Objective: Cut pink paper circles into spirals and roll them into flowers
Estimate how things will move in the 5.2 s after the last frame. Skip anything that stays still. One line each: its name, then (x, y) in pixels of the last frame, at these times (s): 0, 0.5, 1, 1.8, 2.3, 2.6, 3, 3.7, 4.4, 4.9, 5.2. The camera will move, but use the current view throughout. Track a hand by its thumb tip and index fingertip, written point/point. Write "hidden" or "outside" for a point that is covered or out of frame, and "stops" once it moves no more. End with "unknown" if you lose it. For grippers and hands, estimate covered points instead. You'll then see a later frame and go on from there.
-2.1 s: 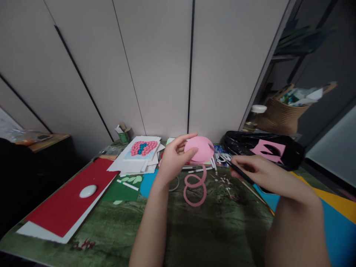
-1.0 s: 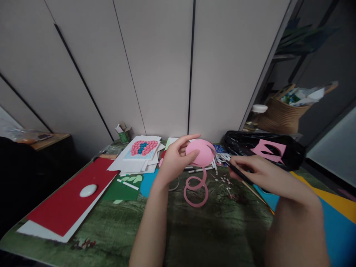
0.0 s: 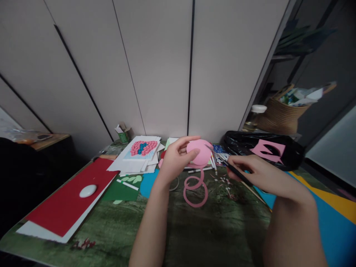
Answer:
left hand: (200, 150)/(200, 138) (200, 152)/(201, 139) (199, 151)/(199, 138) (202, 153)/(199, 136) (203, 156)/(203, 138) (201, 154)/(200, 137) (200, 153)/(199, 137) (203, 157)/(204, 140) (199, 154)/(200, 138) (197, 151)/(197, 138) (201, 151)/(196, 132)

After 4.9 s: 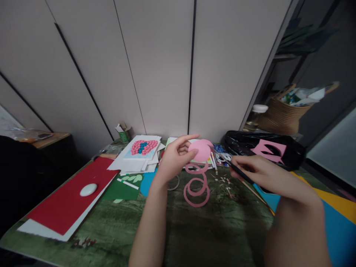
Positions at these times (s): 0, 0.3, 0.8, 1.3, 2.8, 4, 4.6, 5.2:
pink paper spiral: (201, 152) (202, 148) (204, 147) (204, 149) (204, 151) (202, 141) (204, 146) (203, 146)
left hand: (198, 150)/(199, 137) (203, 151)/(198, 132) (204, 151)/(199, 135) (202, 153)/(201, 137) (200, 153)/(201, 139) (199, 146)/(194, 131) (204, 149)/(200, 134) (202, 149)/(198, 133)

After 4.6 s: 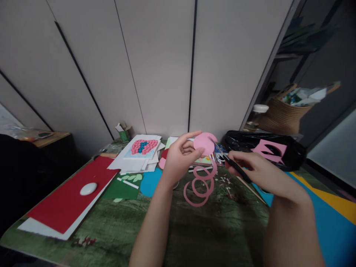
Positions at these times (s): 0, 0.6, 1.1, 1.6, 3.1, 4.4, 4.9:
left hand: (205, 149)/(201, 133) (202, 149)/(199, 132) (202, 148)/(199, 132) (205, 151)/(204, 135) (203, 146)/(195, 129) (199, 146)/(197, 133) (200, 146)/(194, 130)

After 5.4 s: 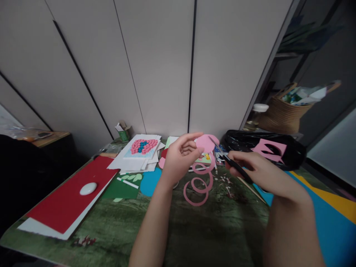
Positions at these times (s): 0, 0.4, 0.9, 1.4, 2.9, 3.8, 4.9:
left hand: (205, 149)/(202, 135) (202, 148)/(200, 134) (197, 145)/(195, 134) (201, 144)/(196, 130) (198, 145)/(197, 134) (204, 149)/(203, 137) (197, 145)/(197, 134)
right hand: (226, 167)/(234, 172) (226, 167)/(236, 175) (228, 170)/(239, 176) (227, 166)/(238, 175) (229, 169)/(240, 176) (227, 167)/(237, 174) (230, 172)/(239, 178)

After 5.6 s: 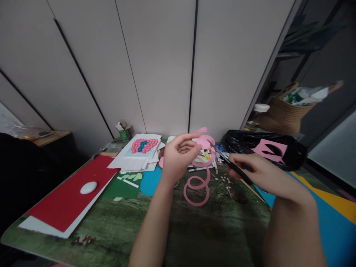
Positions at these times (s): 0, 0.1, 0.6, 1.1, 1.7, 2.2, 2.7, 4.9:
pink paper spiral: (205, 144) (206, 145) (206, 146) (205, 148) (205, 140) (208, 143) (207, 143) (198, 155)
black-handled scissors: (233, 165) (233, 165) (233, 166) (233, 168) (231, 164) (233, 164) (233, 165) (240, 163)
right hand: (228, 169)/(235, 176) (227, 170)/(235, 176) (228, 170)/(236, 177) (229, 173)/(240, 179) (226, 166)/(234, 173) (226, 166)/(232, 172) (226, 168)/(233, 173) (236, 168)/(242, 171)

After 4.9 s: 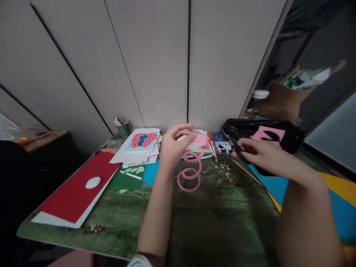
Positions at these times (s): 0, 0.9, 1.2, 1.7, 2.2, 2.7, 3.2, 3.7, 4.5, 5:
pink paper spiral: (197, 145) (202, 180) (202, 180) (209, 185) (210, 185) (208, 185) (207, 185) (206, 180) stops
black-handled scissors: (238, 150) (254, 175) (250, 180) (252, 183) stops
left hand: (196, 134)/(193, 126) (199, 174)/(196, 170) (199, 174)/(196, 171) (207, 182)/(205, 179) (211, 184)/(206, 176) (211, 186)/(205, 174) (208, 186)/(202, 177) (203, 180)/(205, 176) (201, 177)/(204, 179) (204, 185)/(205, 181)
right hand: (234, 155)/(240, 157) (252, 173)/(255, 172) (253, 181)/(259, 183) (213, 187)/(214, 184) (216, 184)/(215, 183) (213, 186)/(211, 185) (212, 189)/(210, 181) (216, 187)/(206, 177) (218, 183)/(211, 175) (213, 190)/(203, 180)

